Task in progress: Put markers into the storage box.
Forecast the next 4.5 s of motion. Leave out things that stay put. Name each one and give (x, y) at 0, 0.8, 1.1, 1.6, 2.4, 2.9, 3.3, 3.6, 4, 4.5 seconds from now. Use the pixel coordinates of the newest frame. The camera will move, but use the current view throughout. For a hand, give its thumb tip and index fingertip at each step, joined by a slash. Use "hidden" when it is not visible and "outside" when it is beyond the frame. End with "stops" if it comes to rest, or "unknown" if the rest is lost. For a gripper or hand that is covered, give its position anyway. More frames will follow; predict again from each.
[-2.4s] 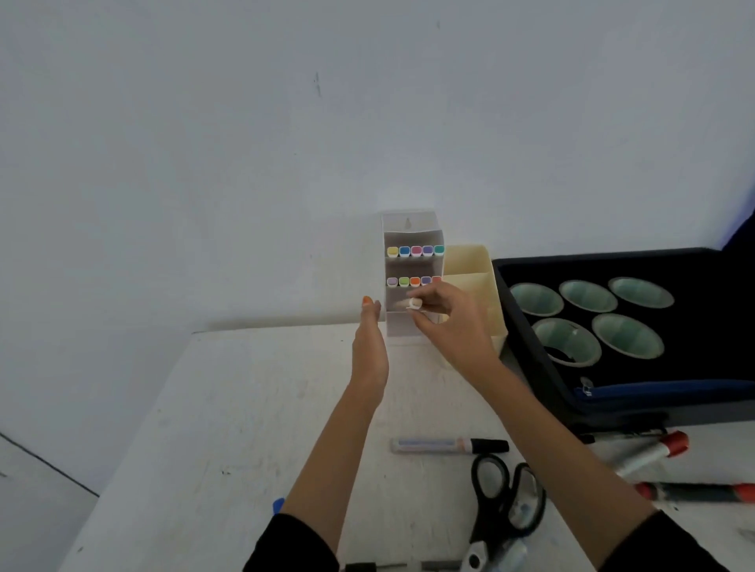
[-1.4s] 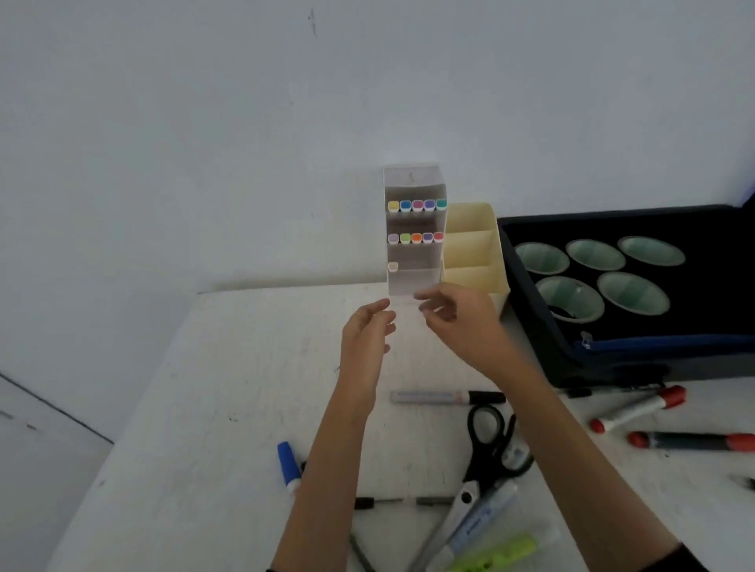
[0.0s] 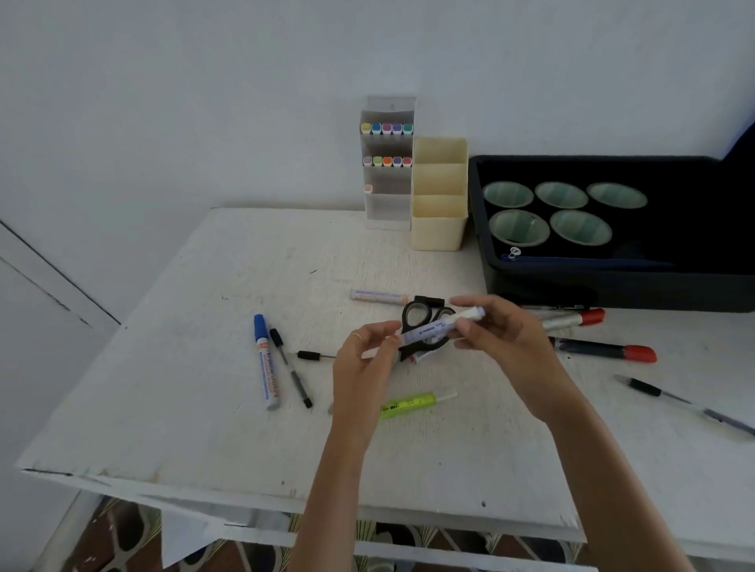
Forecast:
lavender highlighter: (431, 329) (379, 177) (373, 183) (376, 187) stops
neon yellow-green highlighter: (408, 405) (408, 405) (408, 405) (408, 405) (408, 405) (408, 405) (429, 376) (437, 309) (389, 272) (388, 177)
left hand: (392, 336)/(400, 322) (349, 188)/(352, 183) (347, 171)/(370, 176) (349, 174)/(364, 181) (363, 257)/(382, 249) (375, 327)/(393, 318) (407, 343)/(419, 336) (430, 336)/(433, 320) (383, 279)/(383, 274) (329, 170)/(350, 175)
right hand: (462, 327)/(451, 305) (388, 193)/(390, 184) (374, 189)/(377, 180) (376, 191)/(379, 181) (412, 272)/(401, 264) (432, 411)/(422, 380) (454, 364)/(446, 359) (452, 306)/(448, 298) (413, 286)/(412, 273) (390, 189)/(393, 170)

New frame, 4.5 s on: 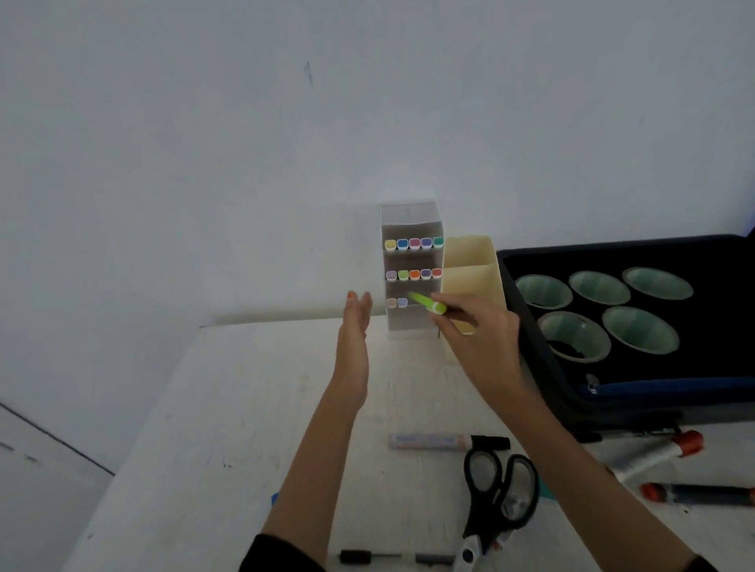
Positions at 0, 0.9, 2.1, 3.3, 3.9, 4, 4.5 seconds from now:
neon yellow-green highlighter: (428, 303) (413, 303) stops
small teal staple box: (545, 489) (545, 489) (563, 485) (420, 360) (398, 320) stops
left hand: (353, 296)/(372, 292) (376, 288)/(376, 287) (543, 505)/(563, 487) (367, 337)/(376, 328) (370, 322)/(391, 317) (369, 325)/(389, 319) (373, 313)/(385, 314)
right hand: (431, 315)/(433, 294) (413, 307)/(409, 287) (568, 499)/(564, 457) (427, 361)/(433, 345) (411, 322)/(406, 323) (411, 322)/(401, 324) (405, 318)/(393, 317)

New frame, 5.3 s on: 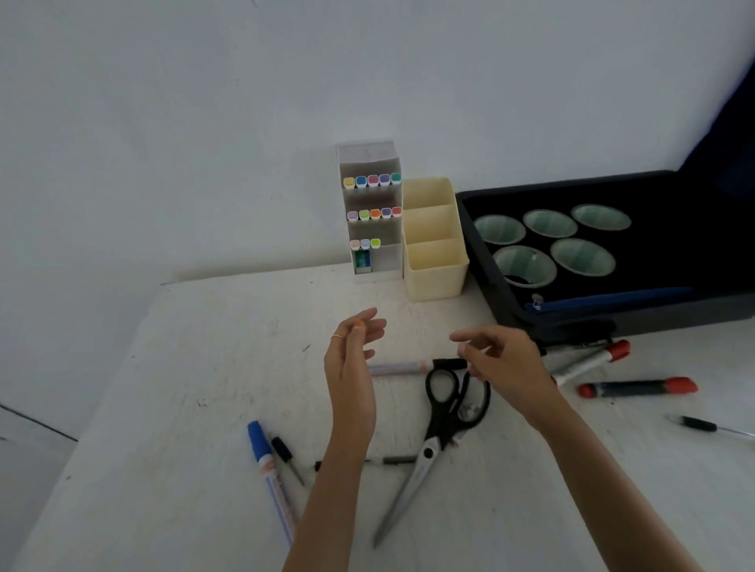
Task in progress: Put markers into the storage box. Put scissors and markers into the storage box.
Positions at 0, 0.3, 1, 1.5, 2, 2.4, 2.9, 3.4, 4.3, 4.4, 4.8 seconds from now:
small red and white box: (465, 422) (465, 422) (465, 422) (463, 421) (402, 315) (368, 274) (378, 262) (376, 261) (382, 263) stops
black-handled scissors: (439, 433) (438, 428) (376, 412) (380, 427) (386, 427) (386, 427) (386, 427) (386, 427) (376, 417) (374, 418) (377, 409)
left hand: (357, 327)/(376, 312) (426, 377)/(425, 367) (358, 381)/(340, 368) (363, 361)/(360, 336) (339, 298)/(350, 285) (331, 258)/(350, 257) (335, 271)/(351, 264) (339, 270)/(352, 262) (350, 395)/(361, 376) (349, 408)/(359, 385) (329, 436)/(339, 408)
right hand: (462, 345)/(450, 337) (495, 392)/(488, 377) (414, 370)/(401, 356) (435, 444)/(463, 386) (392, 333)/(406, 301) (360, 283)/(369, 267) (379, 276)/(377, 252) (373, 281)/(374, 248) (404, 383)/(423, 362) (386, 396)/(421, 367) (371, 418)/(393, 394)

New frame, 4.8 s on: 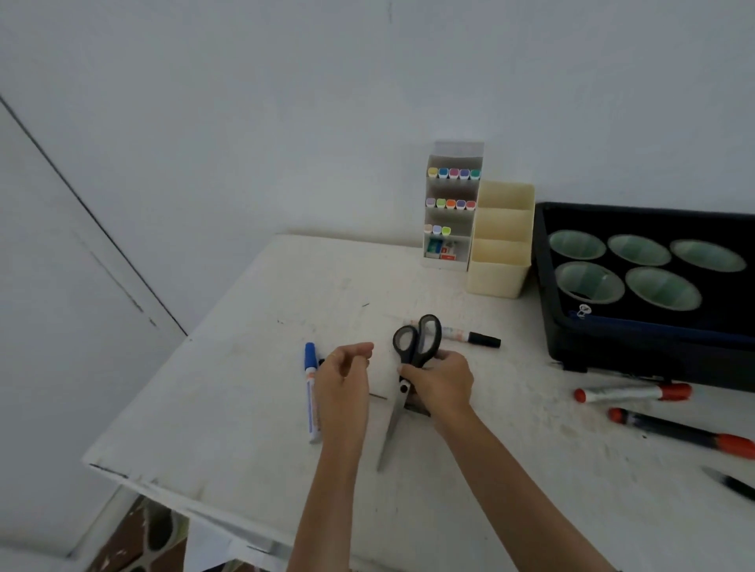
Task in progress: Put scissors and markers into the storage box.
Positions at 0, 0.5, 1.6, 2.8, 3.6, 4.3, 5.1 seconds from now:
black-handled scissors: (408, 370) (480, 259) (523, 190) (536, 191) stops
white marker with black cap: (453, 335) (453, 335) (453, 335) (453, 335) (472, 310) (539, 218) (530, 226)
left hand: (358, 359)/(372, 343) (411, 279)/(430, 264) (477, 186)/(479, 171) (419, 282)/(433, 271) (402, 320)/(421, 309) (470, 249)/(470, 247) (435, 259)/(442, 250)
right hand: (397, 366)/(423, 358) (471, 252)/(484, 245) (520, 181)/(531, 183) (462, 291)/(460, 283) (478, 302)/(483, 297) (540, 215)/(551, 204) (515, 234)/(517, 217)

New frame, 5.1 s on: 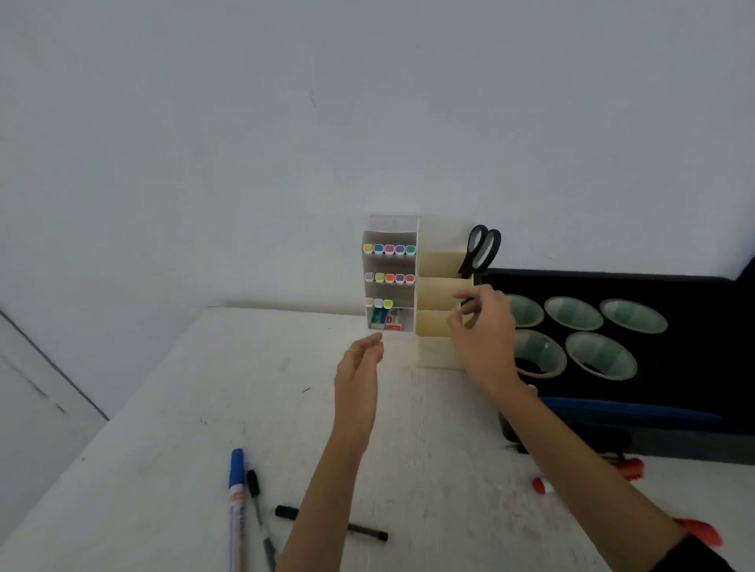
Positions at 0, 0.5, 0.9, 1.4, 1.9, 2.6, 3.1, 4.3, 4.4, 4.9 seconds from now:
white marker with blue cap: (236, 511) (236, 511) (237, 514) (289, 417) (424, 311) (461, 286) (457, 300) stops
white marker with red cap: (589, 476) (589, 476) (589, 476) (589, 476) (589, 476) (589, 476) (589, 476) (589, 476) (596, 464) (622, 473)
black marker with red cap: (688, 528) (688, 528) (688, 528) (688, 528) (688, 528) (688, 528) (688, 528) (688, 528) (688, 528) (714, 539)
left hand: (375, 344)/(382, 332) (218, 456)/(236, 429) (150, 521)/(171, 485) (201, 460)/(225, 436) (362, 357)/(377, 347) (416, 325)/(418, 317) (415, 325)/(415, 315) (633, 478)/(639, 465) (624, 475)/(626, 462) (642, 473)/(646, 453)
right hand: (454, 312)/(455, 295) (280, 444)/(277, 436) (205, 503)/(229, 472) (268, 410)/(291, 375) (426, 300)/(449, 261) (458, 282)/(482, 265) (456, 303)/(466, 289) (744, 515)/(721, 490) (720, 532)/(705, 498) (720, 529)/(714, 515)

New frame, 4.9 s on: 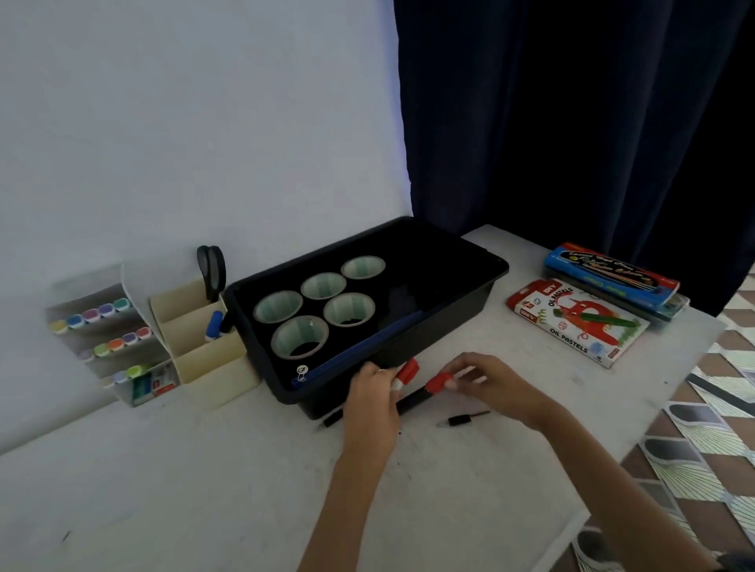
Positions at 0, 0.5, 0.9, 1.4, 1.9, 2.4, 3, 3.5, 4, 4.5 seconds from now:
white marker with red cap: (389, 387) (324, 348) (204, 323) (139, 328) (183, 329) (190, 338) stops
black marker with red cap: (410, 401) (353, 330) (235, 300) (185, 313) (199, 324) (193, 327) (196, 330) stops
black-capped ballpoint pen: (337, 415) (337, 415) (337, 415) (337, 415) (337, 415) (337, 415) (337, 415) (337, 415) (337, 415) (377, 409)
black-capped ballpoint pen: (486, 413) (486, 413) (486, 413) (486, 413) (486, 413) (486, 413) (486, 413) (486, 413) (486, 413) (456, 397)
left hand: (396, 379)/(396, 363) (332, 321)/(315, 296) (203, 306)/(177, 289) (153, 325)/(138, 314) (186, 328)/(178, 318) (208, 339)/(196, 320) (210, 333)/(199, 309) (349, 357)/(357, 345) (404, 385)/(390, 369) (406, 376)/(406, 363)
right hand: (444, 383)/(440, 376) (370, 302)/(360, 290) (250, 289)/(245, 265) (191, 311)/(189, 296) (209, 333)/(197, 320) (215, 332)/(196, 315) (239, 326)/(224, 300) (378, 335)/(368, 325) (504, 412)/(469, 388) (473, 408)/(458, 394)

